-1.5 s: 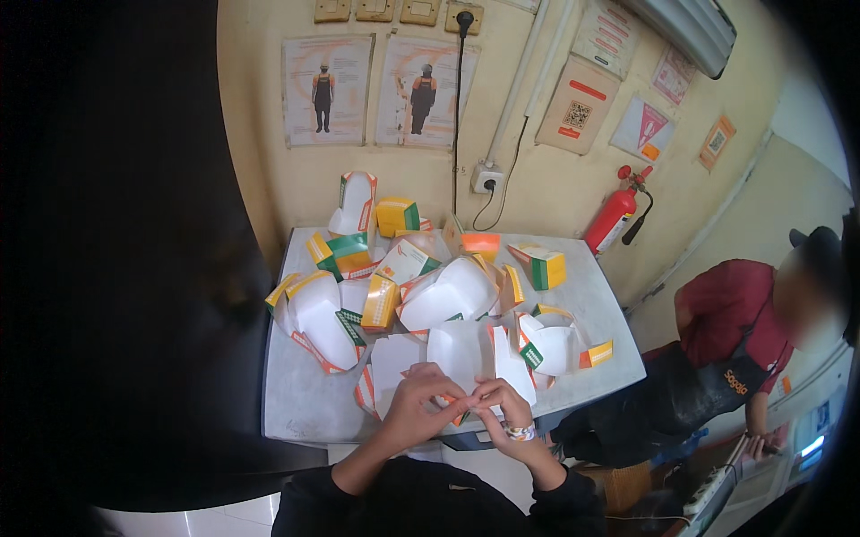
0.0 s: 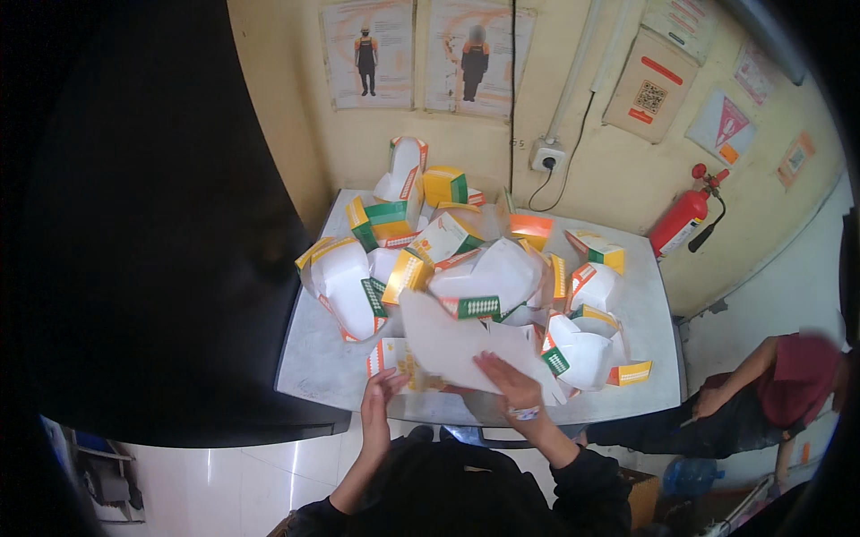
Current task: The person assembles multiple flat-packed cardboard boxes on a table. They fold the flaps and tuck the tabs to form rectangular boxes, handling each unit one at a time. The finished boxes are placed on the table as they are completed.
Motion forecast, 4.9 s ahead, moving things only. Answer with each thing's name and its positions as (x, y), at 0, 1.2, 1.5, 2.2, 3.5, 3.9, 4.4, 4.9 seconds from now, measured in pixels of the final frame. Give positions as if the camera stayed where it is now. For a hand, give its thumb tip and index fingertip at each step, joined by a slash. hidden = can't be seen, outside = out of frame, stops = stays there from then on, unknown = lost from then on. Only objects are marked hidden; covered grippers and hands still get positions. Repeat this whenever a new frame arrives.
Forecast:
stack of flat white cardboard blanks: (470, 352) (637, 309) stops
yellow and white printed carton: (403, 365) (458, 365) (450, 368) (454, 363) hidden hidden hidden hidden
yellow and white printed carton: (580, 349) (580, 349) (572, 348) (557, 393) (453, 367) (458, 369) (463, 373) (456, 370)
yellow and white printed carton: (490, 279) (490, 279) (490, 279) (490, 279) (461, 308) (480, 296) (529, 315) (479, 406)
left hand: (395, 389)/(391, 370) (467, 368)/(466, 338) (454, 355)/(452, 339) (519, 428)/(526, 387) (425, 366)/(421, 341) (442, 372)/(422, 346) (449, 375)/(430, 342) (446, 377)/(435, 344)
right hand: (492, 391)/(483, 358) (623, 320)/(623, 304) (582, 356)/(592, 339) (565, 405)/(557, 383) (461, 334)/(456, 320) (493, 313)/(487, 291) (534, 356)/(531, 346) (473, 444)/(477, 412)

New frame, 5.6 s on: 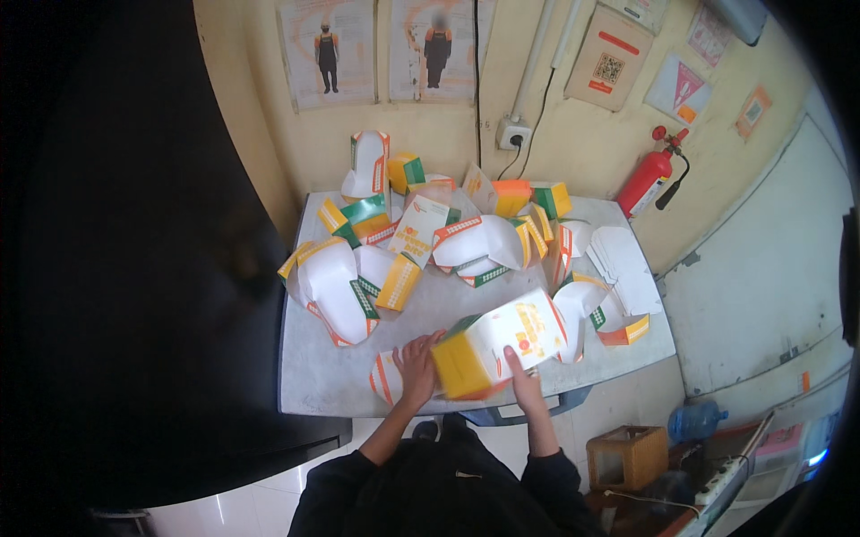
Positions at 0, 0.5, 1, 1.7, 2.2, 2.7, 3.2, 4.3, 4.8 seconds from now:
yellow and white printed carton: (484, 352) (473, 353) (459, 355) (469, 350) (446, 355) (446, 355) (446, 355) hidden hidden
yellow and white printed carton: (576, 311) (576, 311) (576, 311) (577, 315) (613, 328) (564, 350) (545, 363) (468, 355) (460, 355)
left hand: (438, 352)/(435, 332) (464, 360)/(440, 320) (495, 358)/(484, 326) (507, 363)/(509, 334) (517, 393)/(516, 334) (502, 372)/(503, 342) (498, 368)/(499, 343) (423, 380)/(388, 369) (419, 365)/(412, 339)
right hand: (509, 355)/(509, 347) (505, 352)/(526, 339) (483, 329)/(486, 322) (565, 366)/(567, 353) (536, 353)/(539, 340) (456, 374)/(459, 355) (437, 372)/(435, 344) (471, 352)/(489, 337) (454, 352)/(457, 324)

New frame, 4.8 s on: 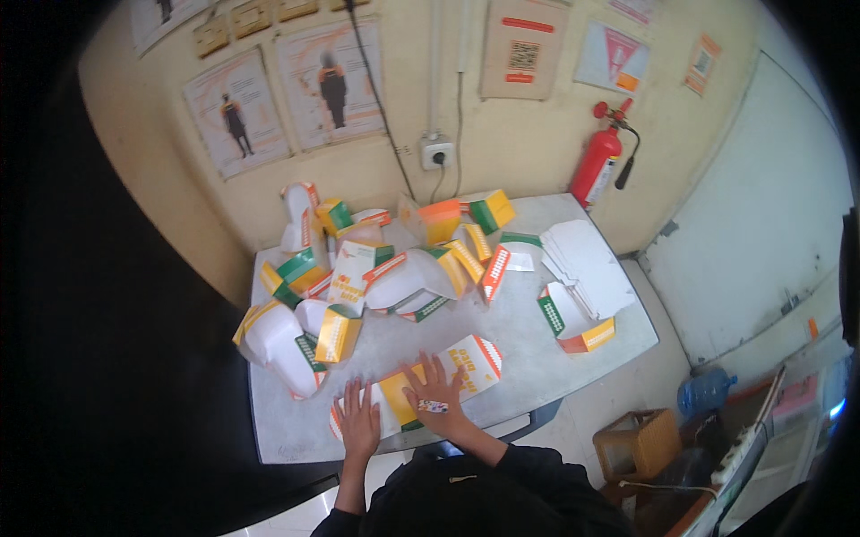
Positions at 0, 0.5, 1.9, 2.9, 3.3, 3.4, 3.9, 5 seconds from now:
yellow and white printed carton: (410, 393) (415, 393) (343, 421) hidden hidden hidden hidden hidden
yellow and white printed carton: (576, 318) (578, 317) (418, 392) (386, 403) (372, 415) (372, 415) (372, 415) hidden
yellow and white printed carton: (410, 277) (410, 277) (410, 277) (410, 277) (421, 295) (427, 309) (442, 368) (410, 394)
left hand: (376, 406)/(366, 381) (430, 385)/(438, 365) (386, 362)/(382, 340) (446, 385)/(440, 368) (431, 371)/(427, 357) (423, 371)/(424, 353) (415, 354)/(426, 352) (352, 428)/(316, 419)
right hand: (407, 390)/(404, 362) (543, 336)/(550, 325) (449, 388)/(451, 381) (449, 338)/(454, 312) (451, 280)/(450, 250) (456, 317)/(456, 290) (454, 413)/(450, 405) (416, 382)/(432, 356)

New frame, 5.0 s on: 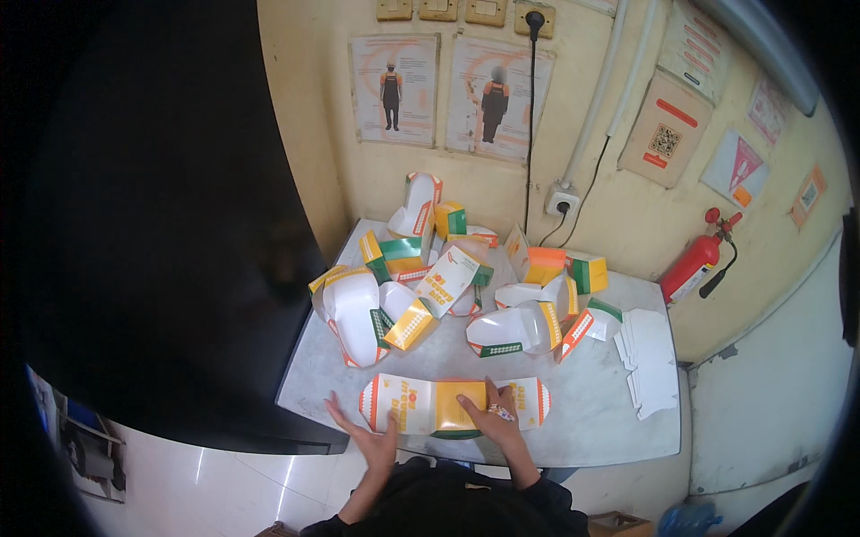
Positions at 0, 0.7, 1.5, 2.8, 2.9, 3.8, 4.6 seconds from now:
yellow and white printed carton: (454, 405) (456, 405) (423, 409) hidden hidden hidden hidden
yellow and white printed carton: (512, 330) (512, 330) (518, 363) (458, 403) (456, 403) (449, 403) (449, 403)
yellow and white printed carton: (589, 328) (589, 328) (589, 328) (589, 328) (589, 328) (557, 392) (465, 398)
left hand: (386, 412)/(358, 390) (485, 393)/(474, 358) (439, 377)/(458, 356) (486, 398)/(484, 373) (486, 398)/(485, 374) (500, 434)/(499, 376) (452, 412)/(440, 395)
right hand: (462, 398)/(485, 382) (475, 387)/(474, 367) (523, 385)/(526, 363) (489, 378)/(495, 377) (495, 381)/(499, 379) (525, 422)/(517, 395) (492, 395)/(498, 381)

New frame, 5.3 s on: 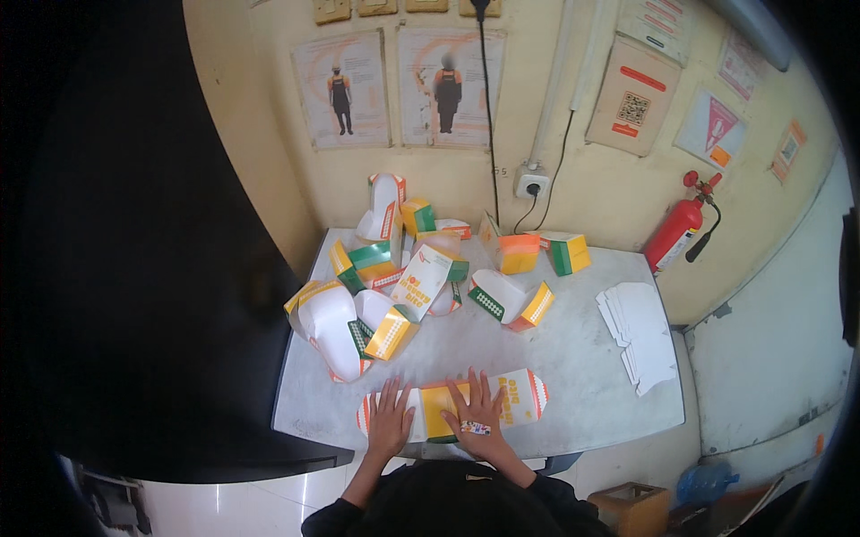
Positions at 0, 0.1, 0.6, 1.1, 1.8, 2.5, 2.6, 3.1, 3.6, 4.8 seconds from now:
yellow and white printed carton: (446, 408) (447, 408) (454, 414) (388, 421) (388, 421) hidden hidden hidden hidden hidden
yellow and white printed carton: (511, 299) (511, 299) (512, 300) (469, 405) (464, 407) (450, 411) (449, 409) (449, 410) (450, 411) (513, 398)
yellow and white printed carton: (386, 326) (386, 326) (386, 326) (386, 326) (386, 326) (386, 326) (386, 326) (386, 326) (426, 341) (428, 409)
left hand: (414, 408)/(407, 382) (420, 403)/(411, 376) (450, 383)/(452, 362) (456, 406)/(460, 388) (409, 376)/(425, 353) (479, 404)/(470, 376) (479, 405)/(470, 377) (454, 390)/(443, 366) (411, 344)/(404, 331) (408, 414)/(400, 401)

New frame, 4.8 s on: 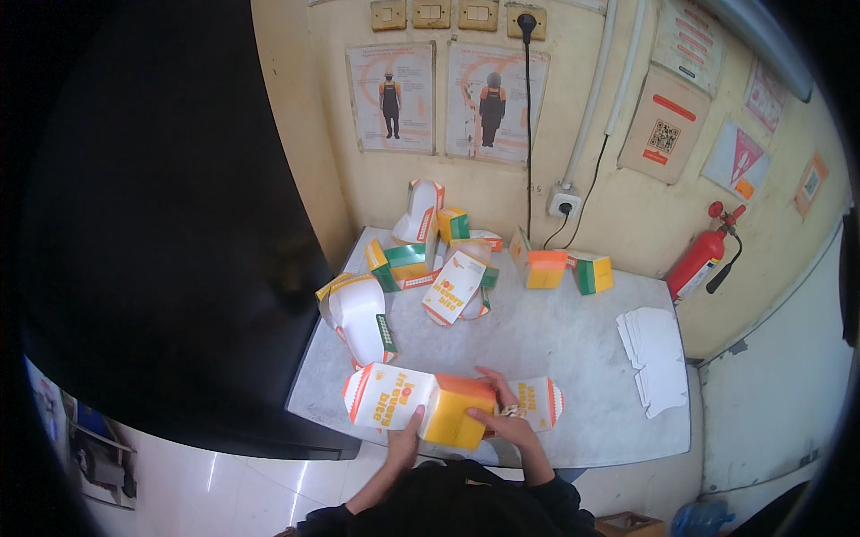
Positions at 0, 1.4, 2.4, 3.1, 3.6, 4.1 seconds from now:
yellow and white printed carton: (443, 407) (463, 408) (472, 410) hidden hidden hidden
yellow and white printed carton: (349, 295) (349, 295) (476, 303) (467, 407) (461, 408) (456, 408)
left hand: (424, 410)/(417, 397) (461, 399)/(460, 372) (475, 394)/(473, 372) (488, 400)/(488, 371) (501, 408)/(496, 375) (495, 400)/(489, 367)
right hand: (467, 411)/(475, 378) (456, 391)/(458, 374) (517, 321)/(507, 303) (497, 426)/(516, 420) (508, 381)/(512, 377) (500, 392)/(501, 369)

